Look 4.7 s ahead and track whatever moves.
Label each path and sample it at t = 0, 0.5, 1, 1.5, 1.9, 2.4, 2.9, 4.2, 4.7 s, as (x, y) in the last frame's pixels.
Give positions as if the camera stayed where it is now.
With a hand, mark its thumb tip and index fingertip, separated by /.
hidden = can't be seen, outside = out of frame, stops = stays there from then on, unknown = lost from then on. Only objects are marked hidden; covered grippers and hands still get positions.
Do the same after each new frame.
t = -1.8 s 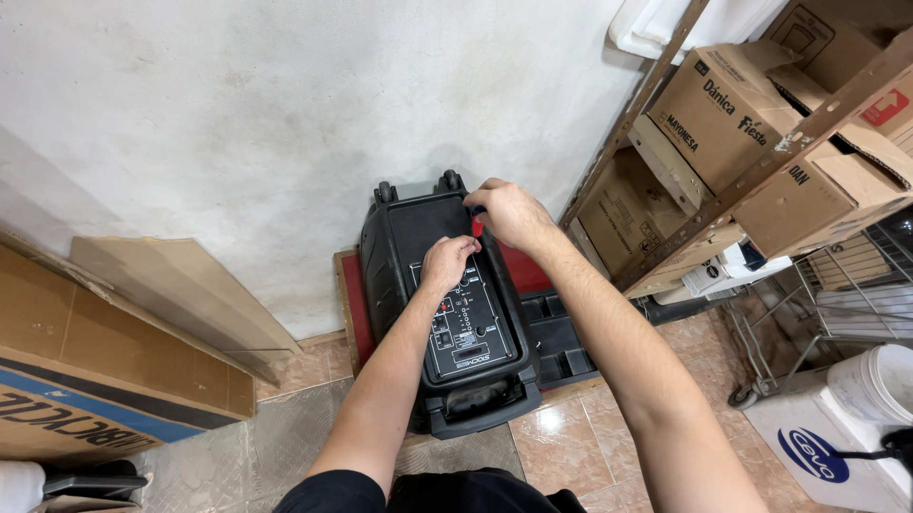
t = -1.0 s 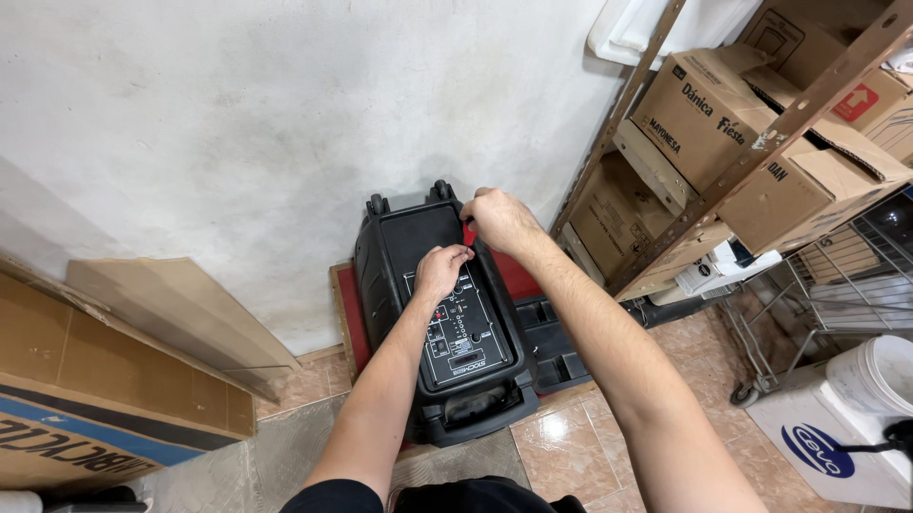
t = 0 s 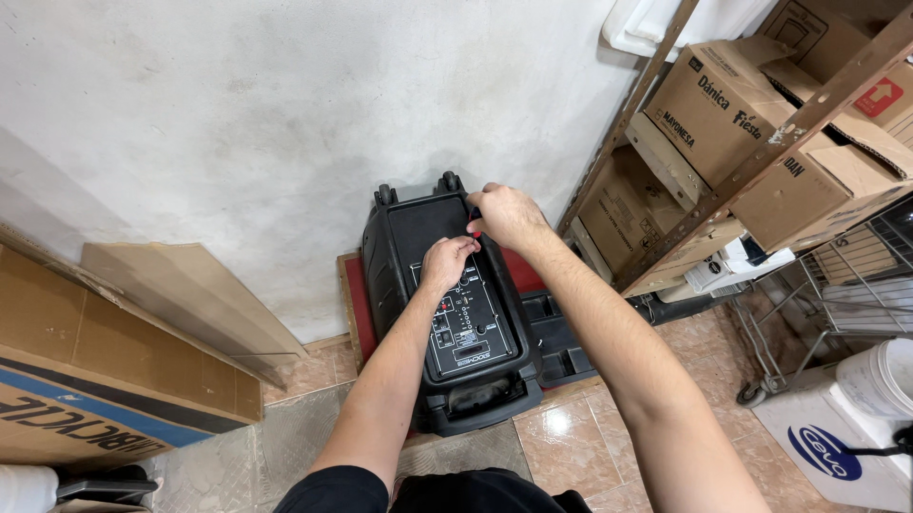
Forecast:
left hand: (477, 244)/(480, 239) (477, 245)/(480, 242) (477, 246)/(481, 242) (477, 245)/(481, 243) (478, 246)/(481, 243) (477, 246)/(482, 244) (477, 246)/(482, 244) (414, 293)/(409, 262) (409, 293)/(406, 262)
right hand: (470, 226)/(476, 212) (467, 224)/(486, 212) (472, 220)/(490, 212) (477, 220)/(484, 210) (469, 221)/(475, 207) (468, 221)/(487, 207) (472, 215)/(490, 208) (480, 243)/(481, 232) (480, 242)/(486, 233)

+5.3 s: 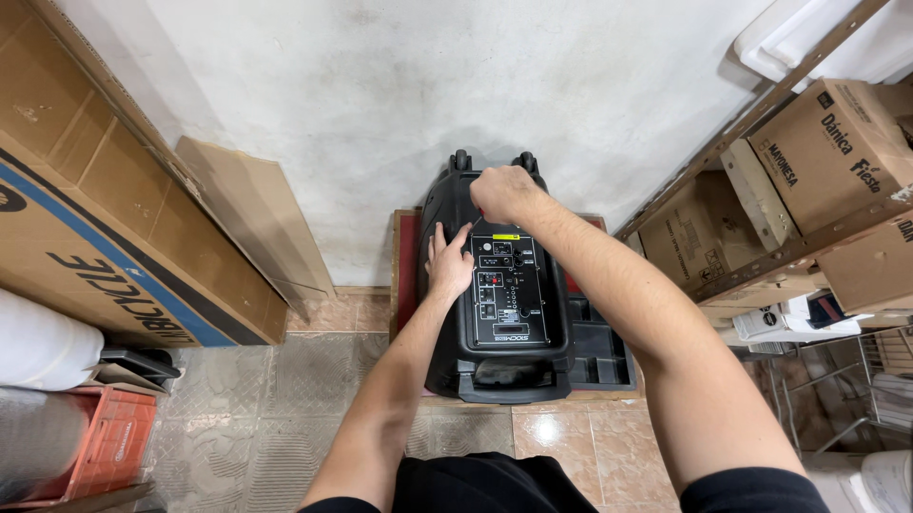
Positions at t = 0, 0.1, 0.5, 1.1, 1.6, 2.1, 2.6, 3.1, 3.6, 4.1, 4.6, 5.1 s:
left hand: (467, 255)/(471, 225) (468, 255)/(472, 225) (468, 254)/(472, 227) (467, 253)/(472, 228) (467, 254)/(471, 229) (467, 254)/(472, 229) (466, 254)/(471, 229) (466, 253)/(471, 230) (469, 254)/(470, 230) (483, 228)/(485, 229) stops
right hand: (492, 211)/(487, 211) (489, 208)/(487, 210) (482, 204)/(480, 206) (479, 201)/(480, 207) (481, 205)/(479, 205) (477, 206)/(477, 204) (476, 207)/(476, 207) (479, 218)/(478, 213) (472, 204)/(472, 206) (477, 218)/(476, 210) (473, 200)/(482, 195) (491, 198)/(491, 195)

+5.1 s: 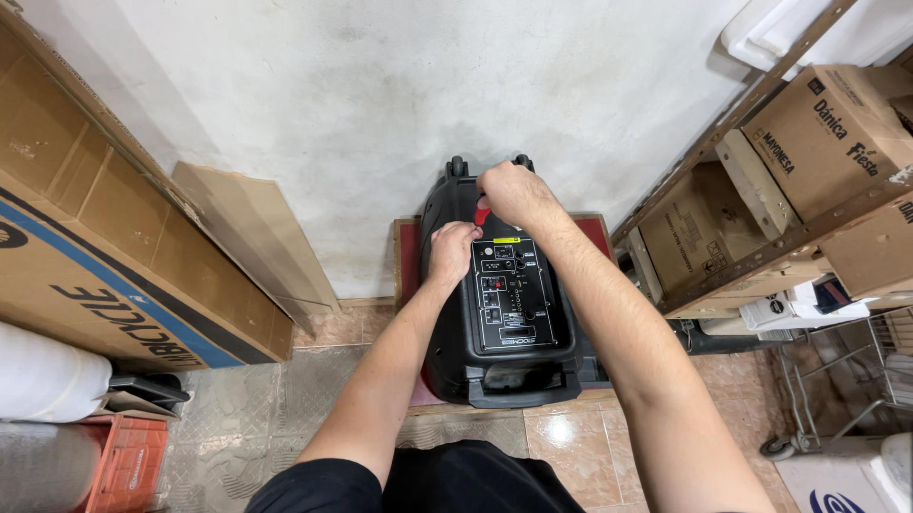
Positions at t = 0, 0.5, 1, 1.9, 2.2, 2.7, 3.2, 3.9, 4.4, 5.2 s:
left hand: (482, 229)/(483, 234) (482, 232)/(485, 237) (483, 230)/(487, 235) (481, 233)/(487, 237) (483, 232)/(489, 236) (482, 234)/(487, 239) (482, 237)/(488, 240) (492, 241)/(485, 227) (488, 222)/(488, 215) (490, 191)/(487, 206)
right hand: (486, 203)/(486, 200) (483, 207)/(484, 201) (482, 205)/(476, 195) (479, 206)/(489, 200) (478, 209)/(484, 200) (474, 206)/(492, 199) (474, 205)/(495, 199) (466, 211)/(499, 216) (529, 238)/(542, 236) (541, 261)/(557, 258)

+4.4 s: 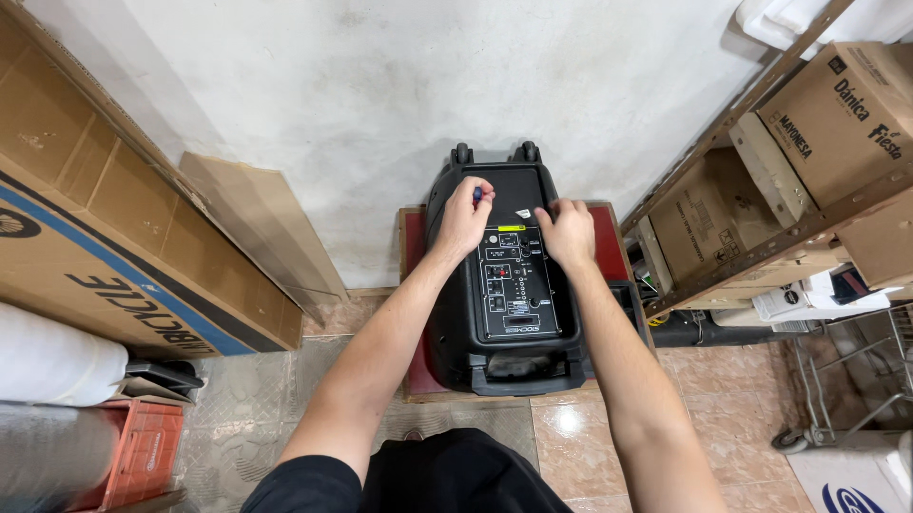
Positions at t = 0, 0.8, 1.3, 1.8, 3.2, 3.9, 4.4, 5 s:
left hand: (491, 196)/(491, 189) (494, 166)/(490, 181) (495, 165)/(490, 186) (494, 170)/(487, 192) (508, 173)/(498, 196) (507, 182)/(499, 201) (507, 188)/(493, 202) (507, 195)/(489, 203)
right hand: (533, 213)/(546, 212) (545, 236)/(562, 235) stops

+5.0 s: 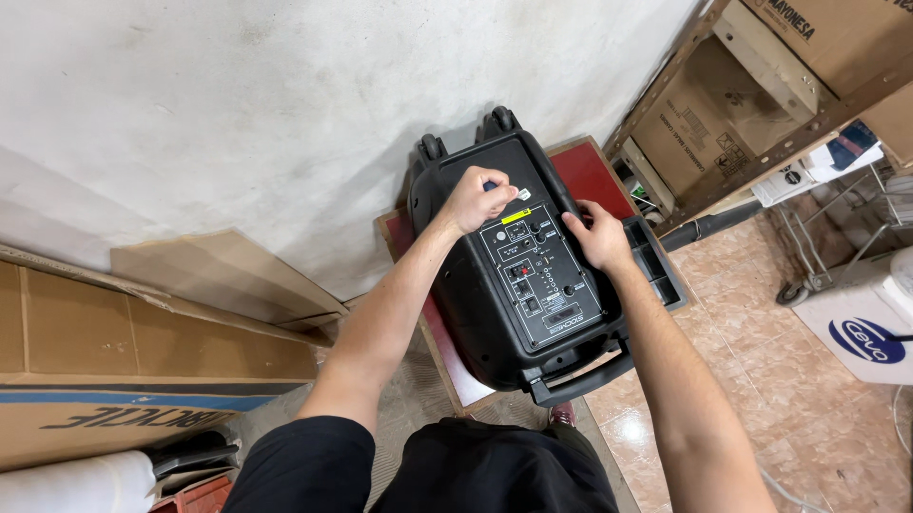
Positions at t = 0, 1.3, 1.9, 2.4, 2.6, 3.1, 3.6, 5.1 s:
red and blue screwdriver: (489, 187) (492, 177) (505, 196) (506, 196) (511, 199) (494, 230) hidden (517, 226)
left hand: (515, 192)/(498, 207) (521, 169)/(511, 193) (528, 180)/(527, 205) (525, 179)/(525, 206) (533, 183)/(531, 209) (502, 225)/(494, 221) (515, 221)/(513, 228) (533, 217)/(507, 216)
right hand: (563, 213)/(577, 204) (562, 206)/(575, 197) (557, 204)/(569, 196) (559, 203)/(572, 195) (560, 204)/(572, 196) (557, 201)/(569, 193) (559, 203)/(571, 194) (494, 247)/(505, 226)

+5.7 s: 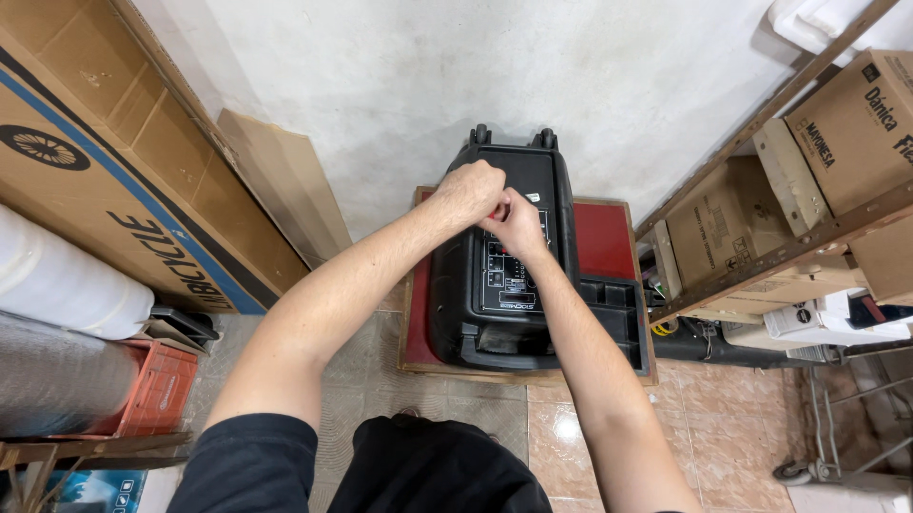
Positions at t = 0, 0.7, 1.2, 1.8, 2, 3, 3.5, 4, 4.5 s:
left hand: (497, 208)/(491, 206) (500, 212)/(495, 208) (510, 208)/(498, 206) (499, 206)/(491, 203) (500, 207)/(491, 201) (510, 202)/(511, 191) (504, 205)/(510, 200) (504, 189)/(505, 207) (515, 196)/(508, 217)
right hand: (474, 225)/(494, 214) (481, 223)/(494, 210) (482, 220)/(497, 207) (480, 220)/(486, 205) (476, 219)/(486, 206) (484, 222)/(499, 213) (547, 245)/(558, 237) (558, 257)/(580, 251) (559, 260)/(581, 254)

